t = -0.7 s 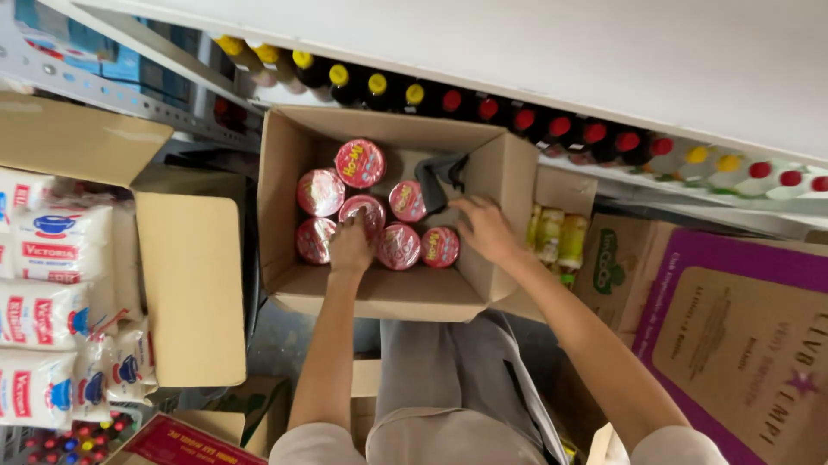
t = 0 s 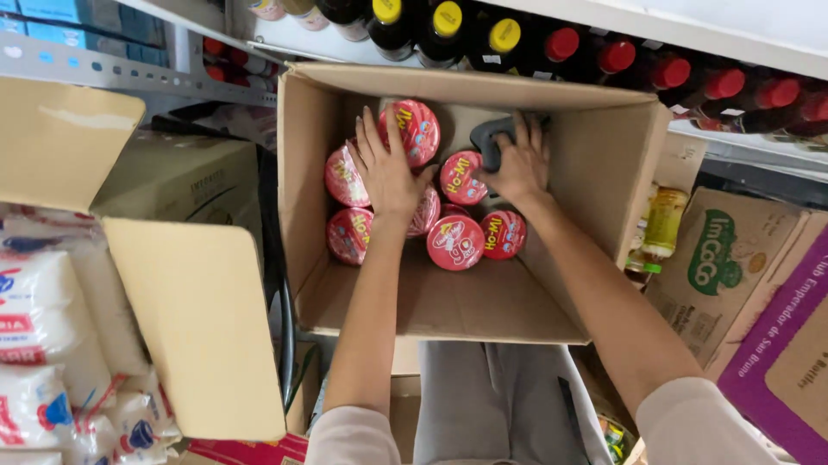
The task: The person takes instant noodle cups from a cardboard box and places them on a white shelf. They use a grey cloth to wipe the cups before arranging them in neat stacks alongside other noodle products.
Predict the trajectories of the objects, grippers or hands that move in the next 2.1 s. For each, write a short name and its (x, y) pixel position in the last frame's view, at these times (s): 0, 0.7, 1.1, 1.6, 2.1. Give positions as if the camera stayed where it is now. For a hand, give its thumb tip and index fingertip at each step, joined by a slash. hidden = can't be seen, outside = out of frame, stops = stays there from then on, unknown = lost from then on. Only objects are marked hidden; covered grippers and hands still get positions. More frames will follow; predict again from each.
red Ho-Mi instant noodle cup: (409, 132) (441, 173) (537, 280) outside outside
grey cloth: (498, 138) (518, 180) (651, 322) outside outside
left hand: (433, 170)/(386, 103) (422, 180)/(406, 160) (514, 277)/(492, 228) outside unknown
right hand: (476, 178)/(495, 138) (512, 192)/(557, 156) (623, 342)/(640, 303) outside outside

